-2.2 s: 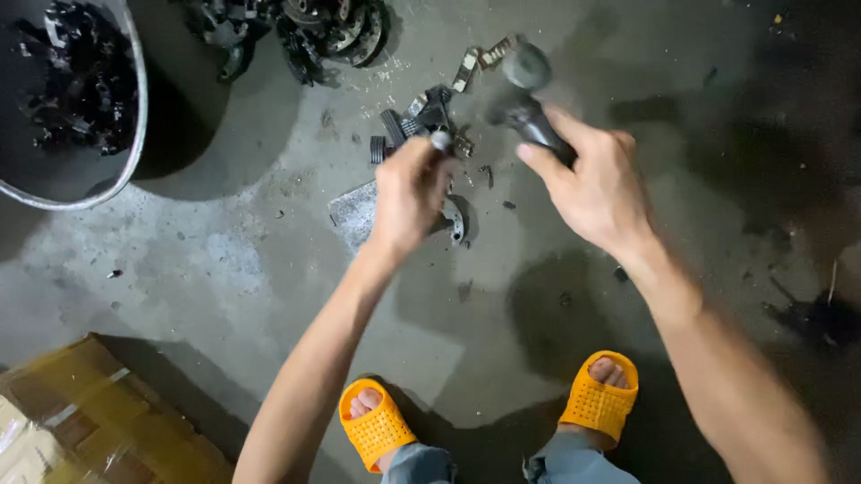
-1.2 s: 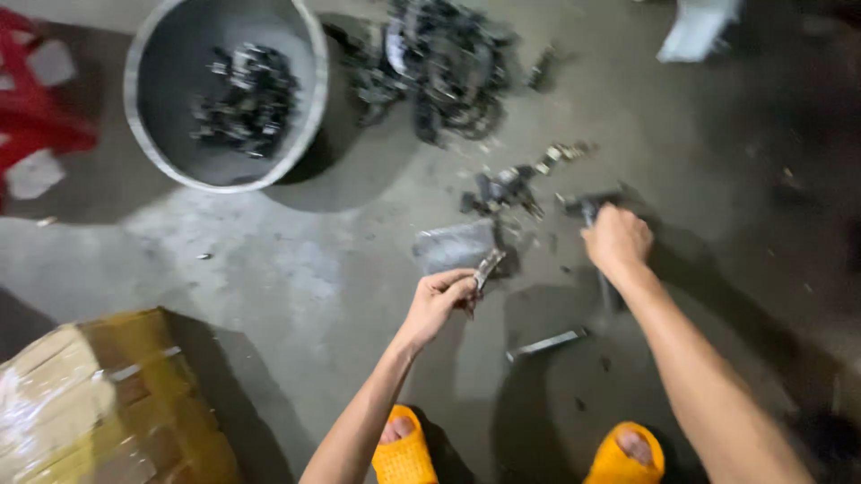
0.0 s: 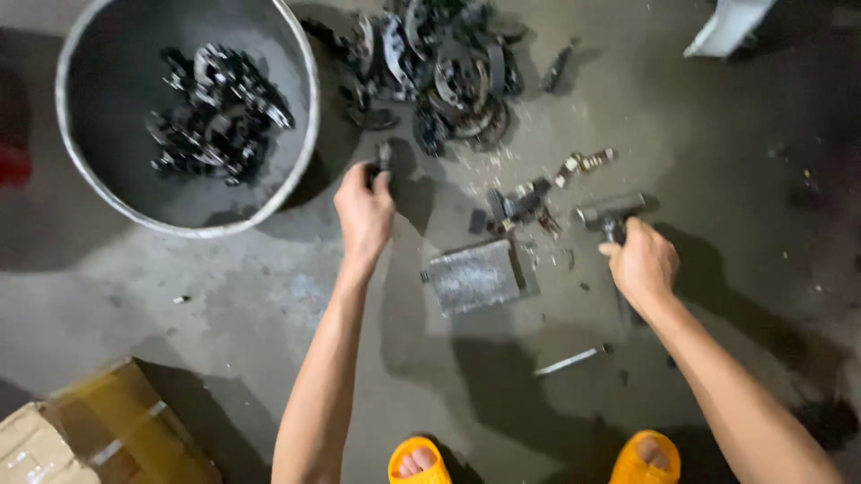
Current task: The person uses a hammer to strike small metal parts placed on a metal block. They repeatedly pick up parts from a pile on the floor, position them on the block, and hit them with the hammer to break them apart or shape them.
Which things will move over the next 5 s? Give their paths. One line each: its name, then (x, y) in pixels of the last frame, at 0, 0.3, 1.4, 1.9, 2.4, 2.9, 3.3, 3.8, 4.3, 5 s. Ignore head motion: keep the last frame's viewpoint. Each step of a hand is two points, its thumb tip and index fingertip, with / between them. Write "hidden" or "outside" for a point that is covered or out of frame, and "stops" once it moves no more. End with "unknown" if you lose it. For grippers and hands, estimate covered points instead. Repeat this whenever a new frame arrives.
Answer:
steel hammer: (616, 235) (614, 240) (488, 265) (510, 259) (565, 260) (651, 235) (651, 206) (644, 196) (654, 203) (608, 264)
curved metal clutch shoe: (381, 161) (468, 278) (461, 271) (462, 268) (463, 268) (334, 206) (229, 158) stops
curved metal clutch shoe: (370, 117) (370, 117) (370, 117) (370, 117) (370, 117) (370, 117) (370, 117) (337, 147) (371, 207) (499, 267)
left hand: (386, 177)/(379, 169) (444, 283)/(448, 288) (469, 283)/(449, 286) (470, 282)/(448, 286) (470, 281)/(447, 287) (315, 236)/(312, 249) (359, 193)/(352, 174) (357, 173)/(350, 157) (367, 215)/(360, 218) (469, 306)/(437, 238)
right hand: (607, 250)/(625, 241) (604, 253)/(627, 236) (495, 308)/(519, 300) (515, 307)/(536, 310) (555, 304)/(564, 310) (645, 266)/(655, 282) (656, 232)/(671, 254) (650, 217)/(677, 242) (648, 230)/(678, 242) (615, 306)/(628, 325)

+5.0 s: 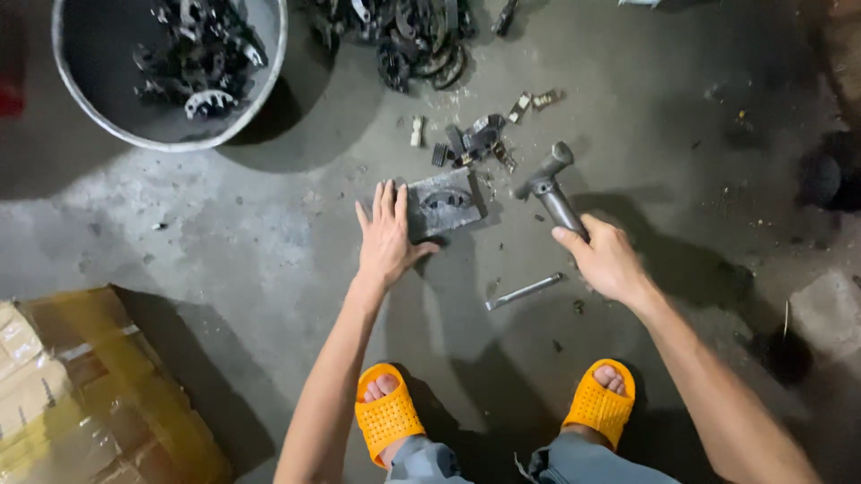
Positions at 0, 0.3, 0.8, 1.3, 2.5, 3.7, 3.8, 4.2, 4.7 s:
steel hammer: (553, 199) (569, 210) (532, 191) (501, 177) (514, 197) (585, 159) (580, 156) (562, 144) (563, 150)
grey metal block: (441, 204) (454, 200) (468, 191) stops
curved metal clutch shoe: (444, 200) (444, 200) (465, 189) (465, 197) (455, 193) (356, 132) (264, 93) hidden hidden
left hand: (434, 253)/(403, 189) (439, 246)/(416, 184) (463, 198)/(451, 191) (456, 205)/(441, 199) (452, 203)/(433, 208) (347, 156)/(337, 151) (278, 108)/(260, 95) (384, 94)/(372, 99) (380, 105)/(381, 119)
right hand: (559, 236)/(573, 255) (571, 244)/(580, 266) (532, 231)/(552, 241) (502, 217)/(524, 224) (512, 222)/(530, 221) (584, 184)/(609, 186) (589, 176)/(609, 185) (578, 158)/(591, 172) (584, 157)/(596, 166)

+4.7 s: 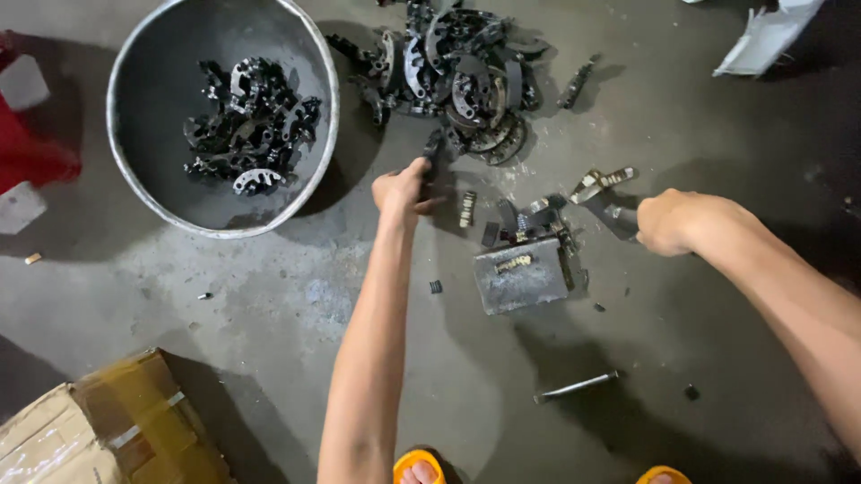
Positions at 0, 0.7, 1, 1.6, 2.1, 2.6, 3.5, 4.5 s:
steel hammer: (630, 222) (653, 268) (638, 267) (600, 270) (645, 294) (623, 303) (587, 292) (652, 188)
curved metal clutch shoe: (432, 155) (509, 247) (513, 259) (513, 261) (509, 255) (509, 255) (492, 265) (293, 90)
left hand: (422, 163)/(422, 175) (501, 261)/(487, 254) (506, 274)/(491, 262) (512, 274)/(493, 267) (509, 272)/(489, 267) (506, 270)/(484, 273) (498, 285)/(480, 287) (490, 158)/(489, 146)
right hand: (656, 235)/(669, 245) (657, 303)/(679, 296) (624, 312)/(644, 329) (588, 318)/(606, 316) (611, 324)/(627, 320) (592, 322)/(615, 308) (579, 321)/(596, 326) (677, 210)/(688, 222)

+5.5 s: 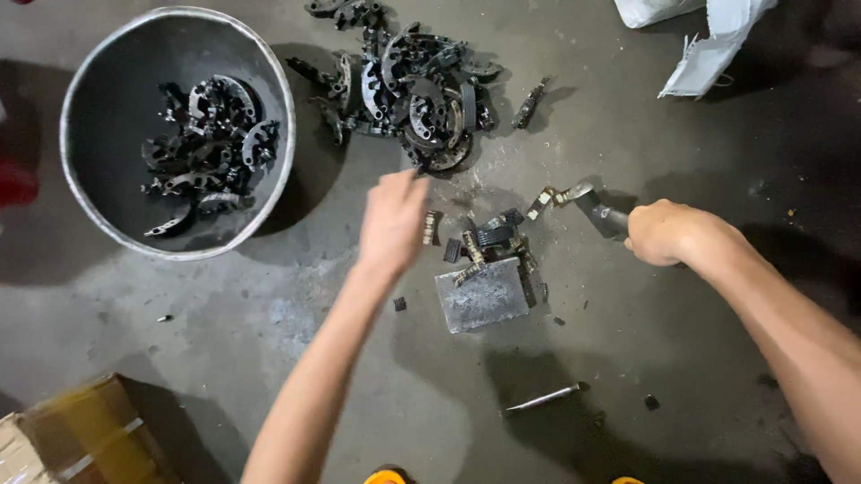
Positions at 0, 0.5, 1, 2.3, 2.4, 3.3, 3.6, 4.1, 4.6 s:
steel hammer: (609, 218) (611, 215) (613, 219) (620, 211) (618, 211) (626, 211) (624, 214) (519, 282) (572, 297)
curved metal clutch shoe: (444, 159) (451, 170) (240, 230) hidden hidden hidden hidden hidden hidden
curved metal clutch shoe: hidden hidden hidden (356, 229) (291, 203) hidden hidden hidden hidden
curved metal clutch shoe: hidden hidden hidden hidden hidden (384, 131) (423, 202) (441, 291) (458, 281)
left hand: (424, 182)/(426, 202) (466, 191)/(452, 183) (259, 229)/(257, 204) (355, 220)/(367, 212) (290, 184)/(293, 188) (388, 149)/(387, 153) (422, 225)/(432, 217) (451, 315)/(445, 311) (436, 286)/(452, 261)
right hand: (638, 238)/(654, 250) (641, 234)/(645, 248) (639, 241)/(653, 243) (646, 233)/(656, 241) (643, 235)/(658, 243) (652, 229)/(666, 242) (651, 239)/(665, 243) (526, 320)/(542, 326) (559, 329)/(565, 345)

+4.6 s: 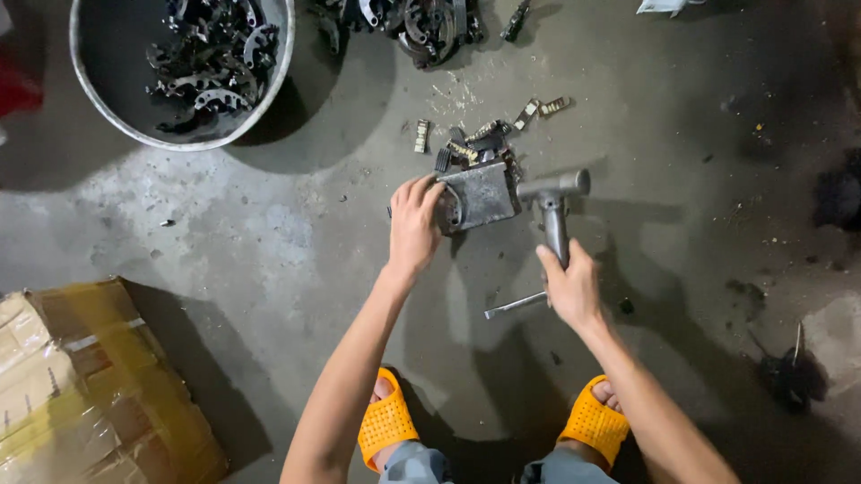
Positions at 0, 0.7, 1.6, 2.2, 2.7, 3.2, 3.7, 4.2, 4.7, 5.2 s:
steel hammer: (553, 219) (505, 211) (496, 203) (508, 205) (512, 210) (502, 196) (541, 192) (504, 215) (518, 148) (544, 172)
curved metal clutch shoe: (448, 204) (454, 205) (460, 207) (458, 203) (460, 206) (457, 208) (466, 205) (450, 214) (481, 204) (487, 151)
left hand: (427, 211)/(443, 185) (463, 227)/(455, 215) (467, 228)/(458, 218) (468, 225)/(457, 216) (457, 211)/(441, 195) (457, 212)/(443, 206) (456, 212)/(441, 207) (439, 219)/(430, 211) (474, 205)/(472, 197) (475, 160)/(475, 145)
right hand: (540, 249)/(546, 264) (500, 241)/(521, 241) (496, 230)/(515, 230) (502, 235)/(519, 246) (512, 244)/(529, 256) (505, 230)/(526, 232) (535, 227)/(554, 246) (513, 239)/(524, 253) (514, 175)/(523, 182) (546, 193)/(543, 212)

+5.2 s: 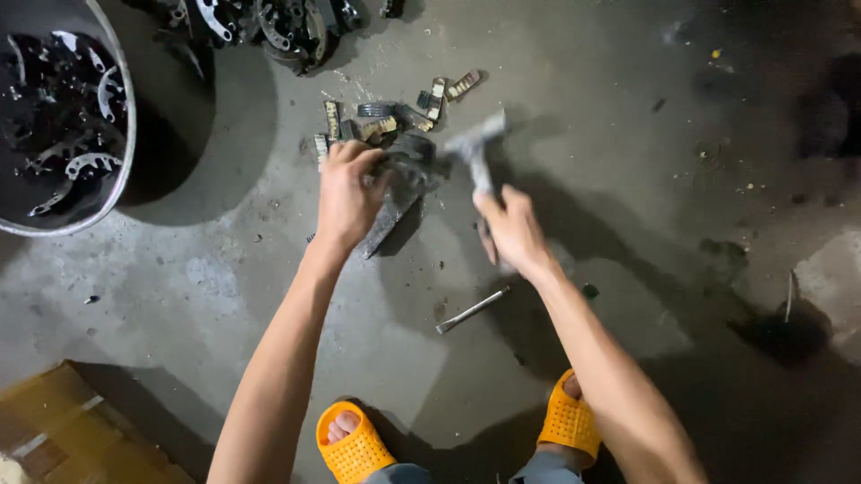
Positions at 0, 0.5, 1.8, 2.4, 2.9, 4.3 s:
steel hammer: (479, 168) (587, 199) (566, 174) (572, 172) (587, 209) (553, 201)
thin steel chisel: (474, 309) (474, 309) (370, 295) (449, 168) (455, 170) (467, 178)
grey metal block: (390, 212) (381, 202) (362, 214) stops
curved metal clutch shoe: (404, 161) (418, 166) (426, 198) (441, 209) (441, 209) hidden
left hand: (392, 175)/(386, 159) (399, 248)/(337, 193) (373, 317)/(367, 294) (452, 184)/(454, 178) (451, 185)/(451, 184) (447, 200)/(453, 189)
right hand: (481, 196)/(482, 218) (572, 232)/(579, 247) (439, 201)/(443, 197) (558, 203)/(588, 176) (556, 211)/(560, 221) (529, 209)/(538, 199)

